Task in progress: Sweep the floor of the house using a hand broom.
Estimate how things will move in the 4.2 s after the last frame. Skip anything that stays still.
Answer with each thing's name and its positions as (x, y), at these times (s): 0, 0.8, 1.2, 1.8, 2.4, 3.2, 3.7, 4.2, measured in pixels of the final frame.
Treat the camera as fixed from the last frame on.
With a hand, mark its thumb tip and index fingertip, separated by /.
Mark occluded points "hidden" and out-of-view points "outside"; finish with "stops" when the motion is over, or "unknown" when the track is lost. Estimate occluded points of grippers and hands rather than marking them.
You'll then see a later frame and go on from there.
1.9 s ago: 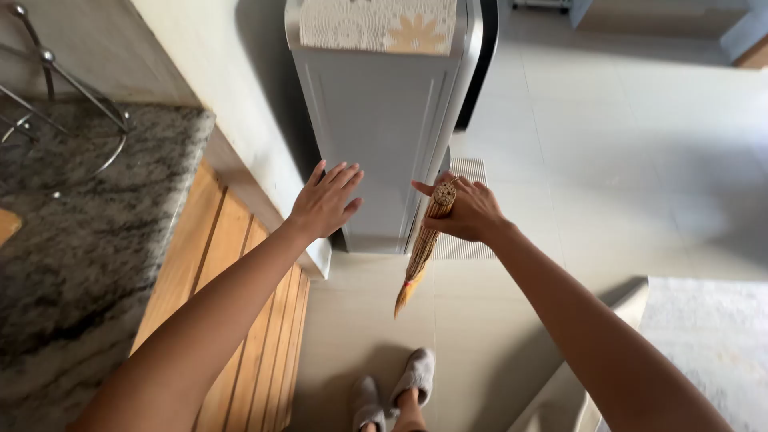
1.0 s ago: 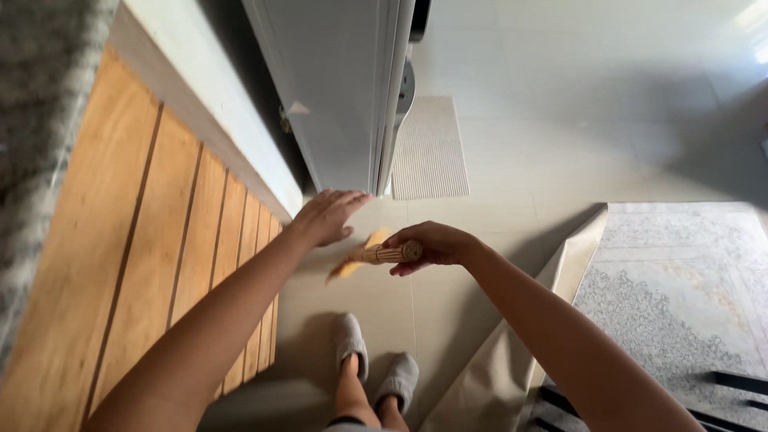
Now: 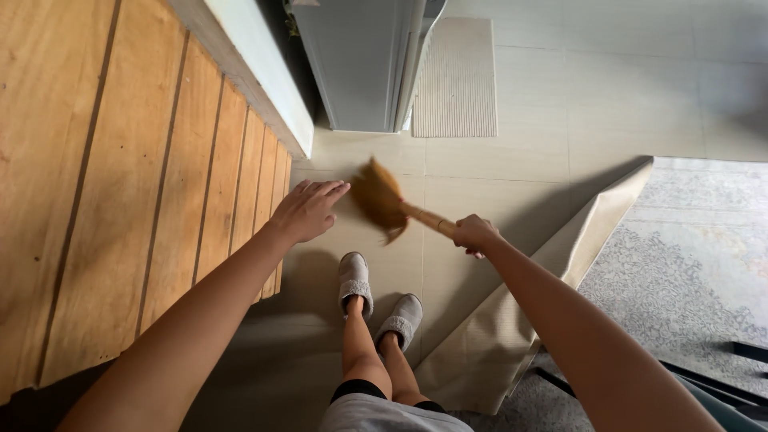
straw hand broom: (408, 210) (428, 231) (451, 171) (496, 168) (493, 163) (531, 150) (631, 93) (571, 189)
left hand: (331, 217)/(345, 182) (337, 221)/(351, 188) (360, 182)/(383, 155) (395, 127)/(421, 106) (453, 88)/(481, 68) (545, 71)/(572, 54) (565, 56)/(591, 46) (586, 51)/(611, 49)
right hand: (458, 242)/(453, 237) (468, 253)/(472, 258) (481, 233)/(478, 216) (504, 221)/(506, 216) (519, 168)/(536, 185) (576, 181)/(575, 176) (653, 146)/(650, 147) (619, 221)/(629, 223)

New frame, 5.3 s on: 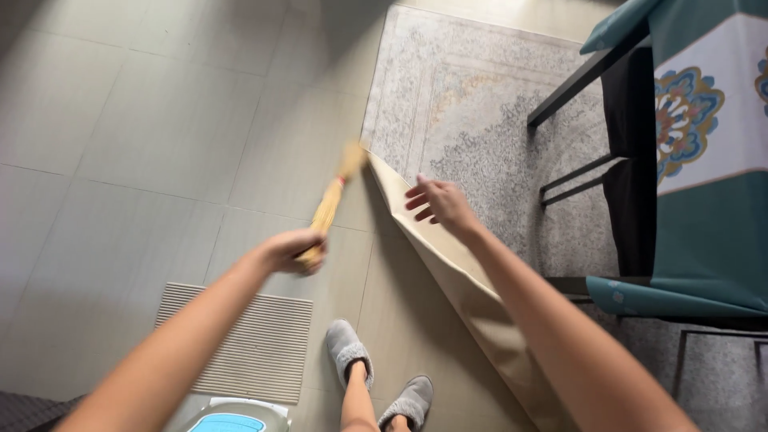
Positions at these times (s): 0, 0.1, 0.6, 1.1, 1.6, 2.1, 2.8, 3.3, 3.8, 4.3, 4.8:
straw hand broom: (332, 199) (340, 227) (388, 313) (317, 183) (365, 227) (294, 137) (277, 261) (326, 209) (297, 261) (305, 151) (226, 321)
left hand: (325, 251)/(318, 252) (297, 278)/(291, 275) (337, 303)/(322, 305) (308, 228)/(303, 237) (330, 229)/(321, 235) (310, 205)/(309, 216) (253, 278)/(257, 276) (252, 289)/(244, 284) (241, 272)/(234, 270) (228, 262)/(222, 258) (158, 306)/(154, 301)
right hand: (422, 176)/(408, 197) (430, 184)/(417, 201) (442, 209)/(432, 216) (436, 214)/(428, 219) (424, 171)/(416, 173) (366, 166)/(366, 184) (309, 259)/(322, 269) (351, 208)/(366, 206) (347, 231)/(342, 230) (340, 171)/(348, 164) (272, 283)/(282, 281)

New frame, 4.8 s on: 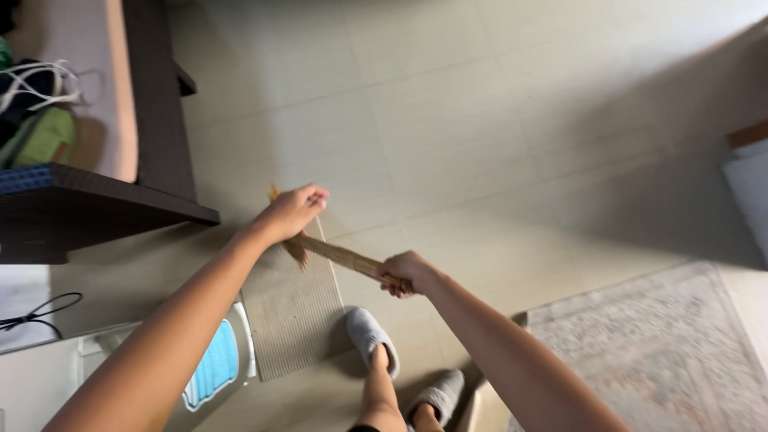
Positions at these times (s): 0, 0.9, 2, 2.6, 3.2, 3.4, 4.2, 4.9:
straw hand broom: (328, 251) (319, 189) (382, 90) (342, 127) (375, 61) (384, 106) (500, 123) (601, 99)
left hand: (323, 200)/(324, 193) (294, 174)/(296, 169) (323, 103)/(322, 102) (273, 59)/(277, 60) (317, 9)/(323, 16) (342, 9)/(346, 15) outside/(506, 4) (599, 21)/(597, 32)
right hand: (376, 273)/(381, 279) (356, 224)/(356, 217) (390, 141)/(394, 130) (376, 151)/(379, 153) (386, 108)/(394, 103) (405, 140)/(411, 139) (520, 158)/(517, 159) (573, 171)/(593, 169)

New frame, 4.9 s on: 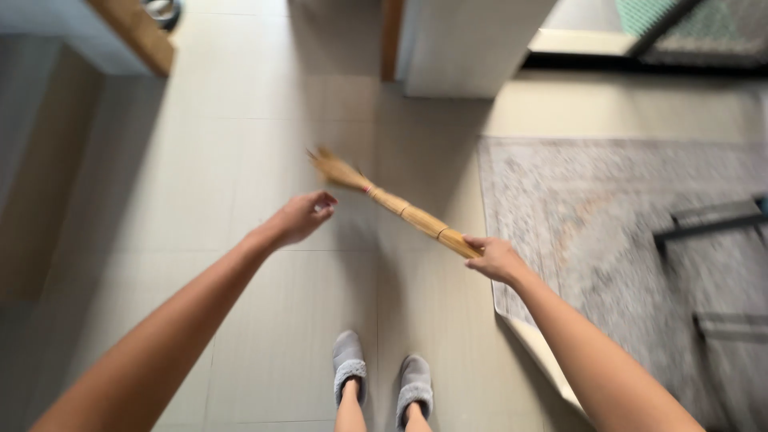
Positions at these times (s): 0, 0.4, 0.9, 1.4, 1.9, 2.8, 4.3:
straw hand broom: (390, 202) (500, 258) (416, 221) (478, 288) (462, 261) (477, 320) (382, 201)
left hand: (334, 211)/(336, 205) (364, 193)/(366, 192) (369, 194)/(372, 193) (381, 206)/(386, 205) (397, 222)/(400, 219) (367, 242)/(373, 237) (252, 178)/(263, 177)
right hand: (466, 265)/(463, 239) (491, 301)/(498, 296) (454, 286)/(458, 266) (471, 331)/(476, 325) (466, 346)/(479, 316) (453, 353)/(461, 344) (372, 266)/(390, 247)

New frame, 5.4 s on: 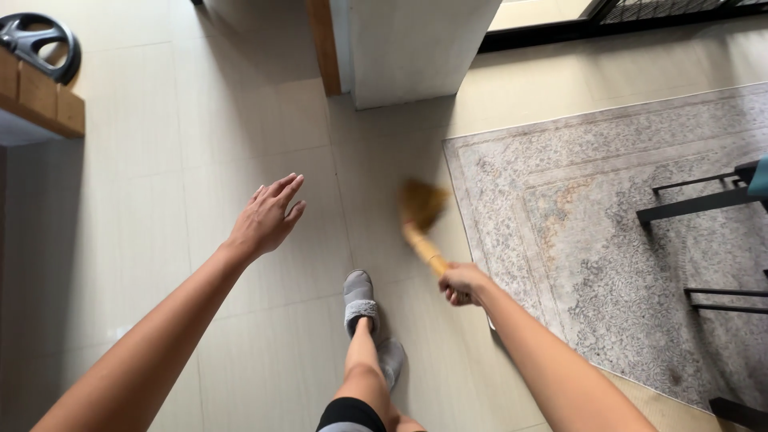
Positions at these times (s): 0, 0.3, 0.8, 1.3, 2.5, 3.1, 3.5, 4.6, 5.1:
straw hand broom: (420, 240) (384, 199) (396, 189) (465, 123) (476, 107) (422, 88) (443, 87) (581, 42) (729, 19)
left hand: (302, 204)/(299, 176) (312, 167)/(310, 141) (330, 117)/(331, 98) (367, 88)/(367, 74) (397, 54)/(393, 43) (380, 45)/(377, 37) (400, 38)/(396, 32) outside outside
right hand: (442, 289)/(441, 264) (459, 252)/(452, 232) (442, 226)/(435, 209) (482, 174)/(489, 154) (503, 130)/(506, 129) (475, 94)/(478, 95) (498, 101)/(480, 95) (645, 53)/(616, 54) (753, 49)/(741, 54)

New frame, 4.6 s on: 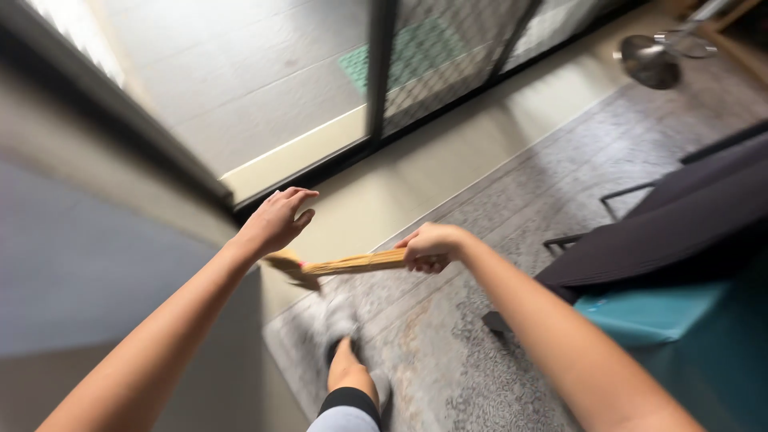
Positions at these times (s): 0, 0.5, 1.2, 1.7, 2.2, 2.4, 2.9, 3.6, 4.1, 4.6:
straw hand broom: (340, 265) (503, 151) (563, 157) (531, 111) (615, 178) (590, 163) (605, 138) (571, 140) (558, 122) (633, 76)
left hand: (313, 213)/(315, 194) (419, 103)/(427, 89) (533, 56)/(539, 49) (569, 36)/(575, 29) (602, 57)/(608, 57) (594, 59)/(600, 59) (586, 59)/(590, 59) (609, 64)/(614, 64) (610, 58)/(615, 58) (588, 19)/(591, 17)
right hand: (410, 264)/(390, 251) (535, 186)/(529, 185) (560, 179)/(560, 181) (585, 140)/(569, 135) (597, 200)/(596, 203) (581, 183)/(578, 180) (619, 170)/(623, 175) (582, 176)/(585, 179) (579, 155)/(574, 155) (648, 105)/(647, 100)

